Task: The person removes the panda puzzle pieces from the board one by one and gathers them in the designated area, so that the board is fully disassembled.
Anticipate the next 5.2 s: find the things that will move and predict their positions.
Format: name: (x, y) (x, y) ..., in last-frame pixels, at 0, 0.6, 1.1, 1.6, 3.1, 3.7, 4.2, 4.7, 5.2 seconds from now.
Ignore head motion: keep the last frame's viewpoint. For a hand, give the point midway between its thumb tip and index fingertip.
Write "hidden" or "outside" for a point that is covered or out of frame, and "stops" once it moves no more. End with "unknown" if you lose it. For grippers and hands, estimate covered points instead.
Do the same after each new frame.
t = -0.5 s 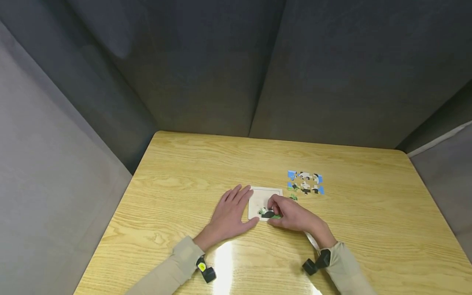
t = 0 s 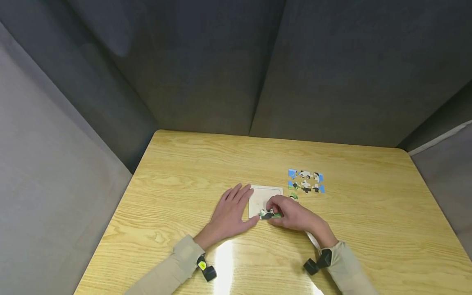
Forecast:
black, white and green panda edge puzzle piece: (267, 215) (267, 216) (273, 213) (293, 207) (308, 201) stops
right hand: (275, 213) (276, 215) (284, 213) (302, 208) (316, 202) (309, 204) (290, 211) (284, 211) (282, 209)

